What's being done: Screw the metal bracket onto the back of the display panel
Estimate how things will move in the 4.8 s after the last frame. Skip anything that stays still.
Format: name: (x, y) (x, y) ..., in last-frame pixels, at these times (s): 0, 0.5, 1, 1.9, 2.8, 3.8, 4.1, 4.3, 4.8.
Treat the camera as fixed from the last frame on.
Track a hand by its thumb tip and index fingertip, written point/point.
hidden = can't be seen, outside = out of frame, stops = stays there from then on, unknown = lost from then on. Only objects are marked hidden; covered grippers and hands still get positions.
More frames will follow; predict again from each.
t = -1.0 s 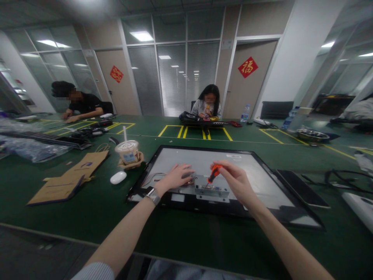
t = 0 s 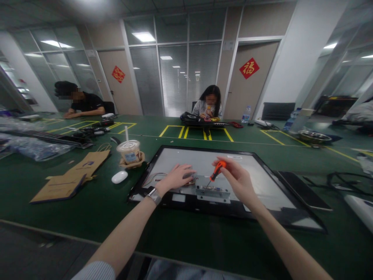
right hand: (221, 168)/(216, 159) (222, 168)/(217, 163) (222, 168)/(215, 163) (221, 168)/(215, 161) (220, 169)/(217, 166) (218, 170)/(217, 168) (222, 168)/(215, 163) (220, 170)/(216, 169) (221, 169)/(215, 168)

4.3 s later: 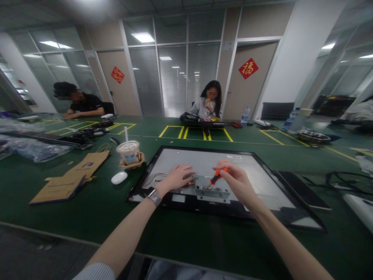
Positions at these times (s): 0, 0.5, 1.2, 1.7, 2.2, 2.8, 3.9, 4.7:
right hand: (220, 170)/(216, 169) (221, 169)/(215, 168) (221, 168)/(216, 165) (219, 169)/(216, 163) (219, 170)/(216, 166) (223, 166)/(215, 160) (218, 171)/(215, 163) (220, 171)/(217, 169)

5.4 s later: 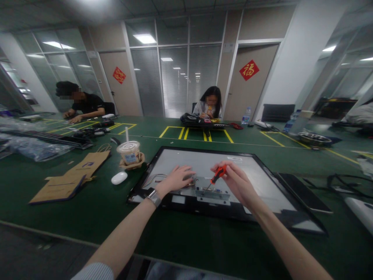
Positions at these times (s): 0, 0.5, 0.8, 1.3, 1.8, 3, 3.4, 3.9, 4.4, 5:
right hand: (226, 167)/(220, 168) (226, 167)/(220, 170) (222, 170)/(216, 164) (224, 169)/(218, 167) (224, 168)/(217, 163) (222, 168)/(217, 167) (221, 171)/(216, 168) (221, 172)/(217, 169) (219, 174)/(216, 170) (221, 171)/(216, 162)

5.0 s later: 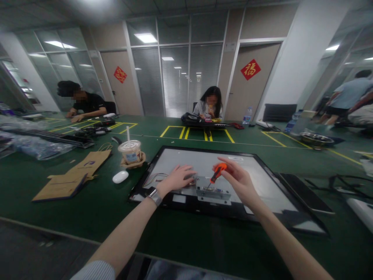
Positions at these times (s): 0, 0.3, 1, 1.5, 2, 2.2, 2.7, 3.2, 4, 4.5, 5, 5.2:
orange and black screwdriver: (216, 175) (215, 175) (227, 171) (233, 173) (231, 174) (231, 174) (230, 174) stops
right hand: (222, 171)/(217, 162) (219, 173)/(215, 162) (231, 164)/(231, 153) (231, 163)/(233, 157) (229, 164)/(232, 158) (230, 164)/(233, 158) (233, 165)/(230, 159) (237, 161)/(232, 163) (226, 169)/(225, 164) (226, 170)/(230, 163) (226, 173)/(225, 163) (226, 172)/(226, 161)

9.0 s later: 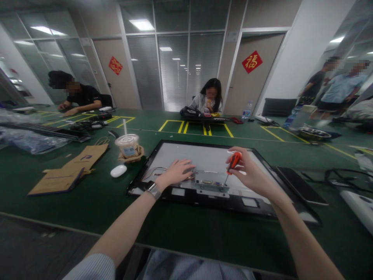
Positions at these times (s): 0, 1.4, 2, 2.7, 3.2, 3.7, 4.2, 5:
orange and black screwdriver: (231, 167) (214, 171) (211, 172) (213, 174) (213, 173) (214, 172) stops
right hand: (228, 168)/(229, 153) (215, 169)/(218, 157) (214, 172)/(213, 164) (221, 167)/(218, 167) (220, 166)/(216, 162) (219, 166)/(217, 159) (217, 168)/(218, 159) (218, 168)/(215, 156)

